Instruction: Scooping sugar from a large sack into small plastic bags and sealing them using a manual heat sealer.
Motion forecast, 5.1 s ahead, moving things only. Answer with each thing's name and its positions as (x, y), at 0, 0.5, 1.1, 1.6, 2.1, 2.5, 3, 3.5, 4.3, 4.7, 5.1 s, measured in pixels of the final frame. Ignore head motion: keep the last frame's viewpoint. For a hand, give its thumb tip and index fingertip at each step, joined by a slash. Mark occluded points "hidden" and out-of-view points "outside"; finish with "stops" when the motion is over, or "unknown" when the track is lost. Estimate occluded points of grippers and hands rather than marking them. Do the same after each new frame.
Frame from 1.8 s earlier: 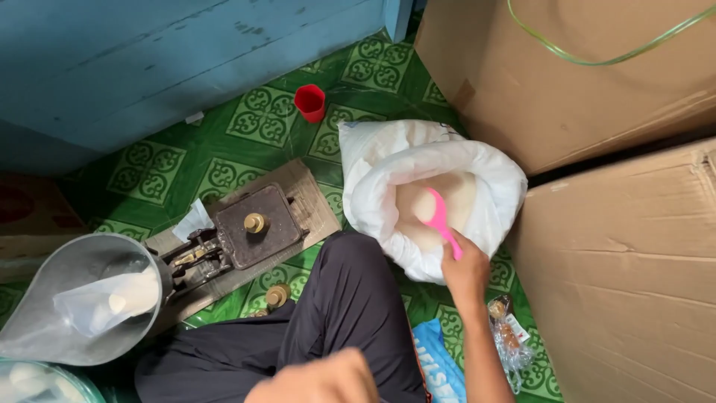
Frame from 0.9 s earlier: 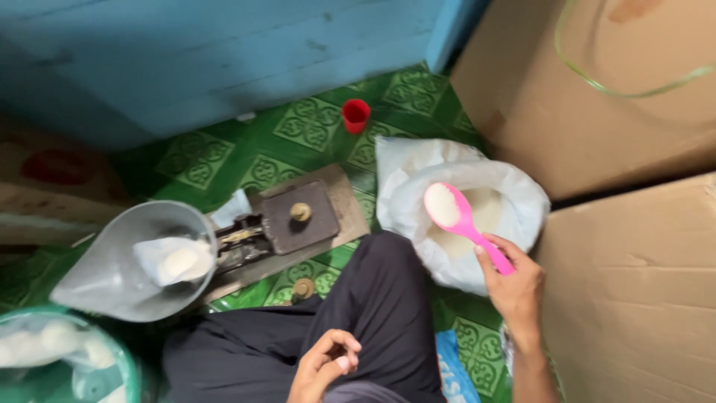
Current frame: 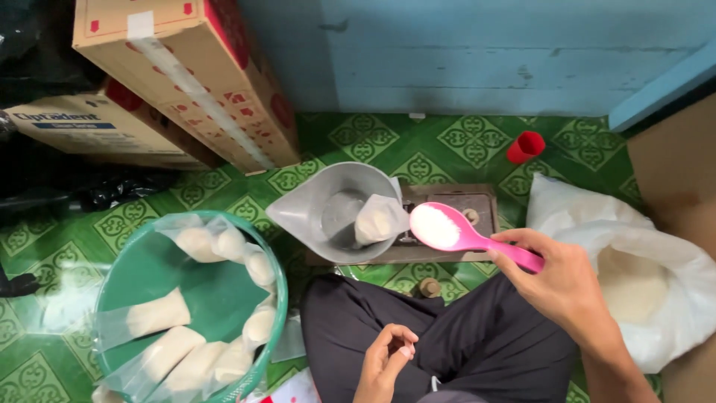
pink plastic spoon: (470, 237) (421, 223) (404, 217) (390, 216) (417, 209) (546, 221) (683, 296) (613, 273) (650, 306) (655, 305) (674, 306)
left hand: (407, 354)/(416, 343) (383, 336)/(391, 327) (374, 336)/(382, 327) (377, 342)/(385, 332) (392, 346)/(401, 335) (432, 332)/(437, 327) (436, 356)/(428, 332) (420, 362)/(419, 334) (422, 365)/(418, 334) (426, 364)/(422, 336) (428, 361)/(425, 334)
right hand: (499, 256)/(501, 239) (444, 238)/(447, 226) (422, 227)/(428, 214) (408, 229)/(412, 230) (436, 227)/(440, 212) (572, 252)/(579, 233) (692, 330)/(701, 316) (610, 289)/(609, 286) (664, 336)/(662, 330) (669, 333)/(665, 327) (678, 333)/(689, 327)

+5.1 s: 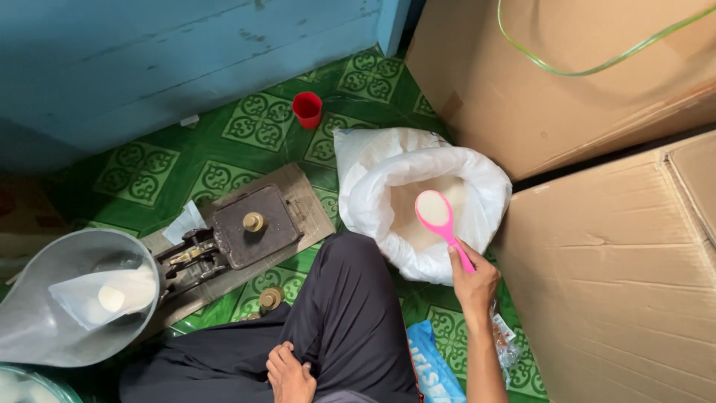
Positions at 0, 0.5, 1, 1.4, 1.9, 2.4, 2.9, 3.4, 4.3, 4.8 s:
pink plastic spoon: (444, 228) (396, 225) (189, 283) (94, 314) (46, 331) (28, 334) (14, 340) (359, 238) (416, 217) (442, 231)
left hand: (306, 369)/(290, 347) (308, 366)/(294, 346) (295, 374)/(284, 355) (286, 381)/(275, 364) (283, 381)/(272, 364) (280, 381)/(270, 363) (283, 378)/(272, 361) (297, 373)/(281, 353) (301, 377)/(279, 350) (305, 373)/(283, 346)
right hand: (452, 253)/(460, 241) (416, 248)/(422, 232) (218, 299)/(218, 274) (120, 325)/(126, 293) (60, 337)/(72, 309) (53, 343)/(55, 327) (57, 352)/(33, 331) (378, 269)/(383, 248) (424, 244)/(421, 234) (450, 257)/(454, 243)

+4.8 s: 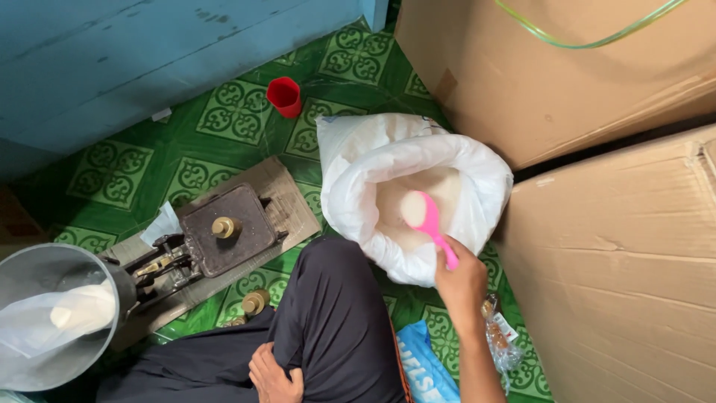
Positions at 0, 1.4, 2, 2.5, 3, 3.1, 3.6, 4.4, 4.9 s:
pink plastic spoon: (431, 224) (417, 223) (191, 294) (15, 351) outside outside outside (339, 236) (434, 214)
left hand: (296, 370)/(272, 344) (298, 365)/(273, 340) (291, 369)/(266, 347) (284, 378)/(263, 354) (292, 359)/(272, 346) (287, 359)/(270, 348) (284, 376)/(262, 354) (297, 373)/(274, 348) (297, 372)/(272, 348)
right hand: (440, 253)/(444, 236) (433, 251)/(443, 232) (221, 311)/(220, 287) (40, 362)/(38, 331) (6, 358)/(6, 326) (0, 362)/outside outside (359, 270)/(364, 252) (449, 254)/(444, 231)

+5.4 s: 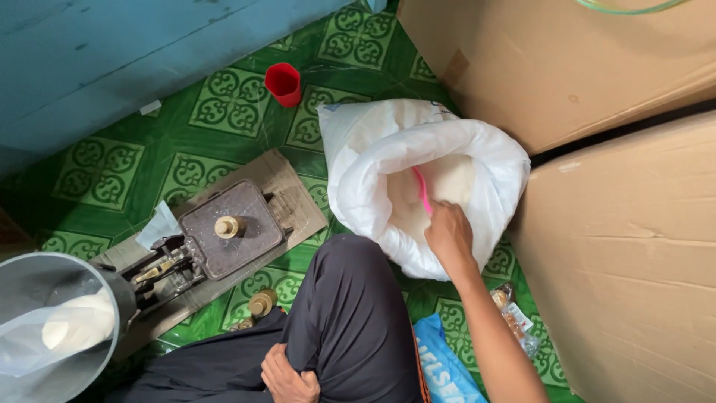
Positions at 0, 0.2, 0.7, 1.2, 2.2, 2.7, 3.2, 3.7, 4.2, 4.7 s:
pink plastic spoon: (423, 190) (424, 208) (434, 223) (455, 227) (162, 316) (38, 357) outside outside outside outside
right hand: (438, 224)/(428, 200) (446, 240)/(435, 219) (461, 254)/(457, 245) (464, 258)/(472, 244) (198, 337)/(195, 303) (68, 371)/(62, 338) (24, 379)/(10, 347) (14, 378)/outside outside outside

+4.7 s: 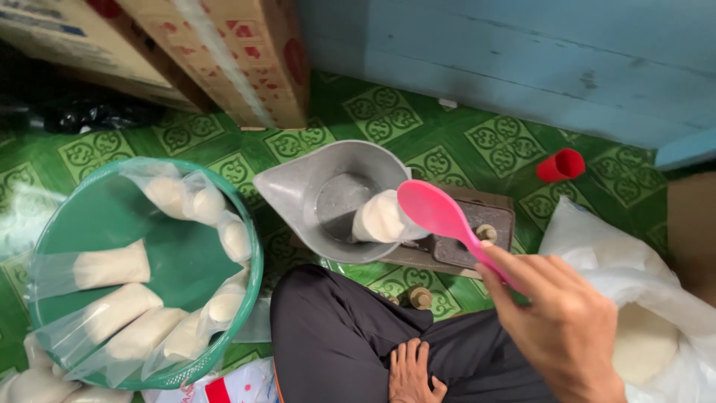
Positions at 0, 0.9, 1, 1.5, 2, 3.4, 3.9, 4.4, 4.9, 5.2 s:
pink plastic spoon: (459, 228) outside outside (672, 363) (656, 343) (639, 313) (468, 266) (434, 240) (404, 235) (401, 233)
left hand: (437, 380)/(426, 346) (453, 384)/(442, 352) (462, 384)/(447, 353) (459, 388)/(439, 359) (455, 388)/(435, 357) (441, 387)/(430, 352) (434, 388)/(424, 355) (430, 378)/(422, 356) (430, 382)/(421, 355) (431, 390)/(420, 355)
right hand: (494, 262)/(486, 239) outside outside/(715, 398) outside/(671, 385) (653, 384)/(654, 353) (673, 362)/(678, 344) (501, 292)/(505, 274) (466, 263)/(473, 244) (430, 261)/(427, 240) (445, 271)/(436, 253)

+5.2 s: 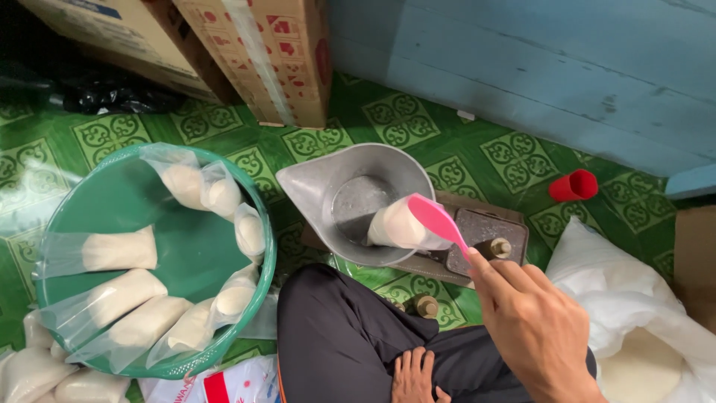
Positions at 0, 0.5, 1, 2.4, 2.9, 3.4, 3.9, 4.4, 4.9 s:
pink plastic spoon: (444, 227) (610, 291) outside outside outside outside (555, 290) (497, 244) (470, 236)
left hand: (441, 390)/(432, 354) (450, 390)/(442, 353) (449, 395)/(443, 358) (461, 393)/(450, 359) (459, 393)/(451, 357) (455, 392)/(448, 355) (453, 391)/(442, 354) (446, 390)/(438, 356) (445, 389)/(436, 355)
right hand: (487, 267)/(479, 249) (632, 340)/(648, 316) outside outside outside outside (595, 327)/(598, 304) (532, 275)/(528, 246) (499, 259)/(500, 237)

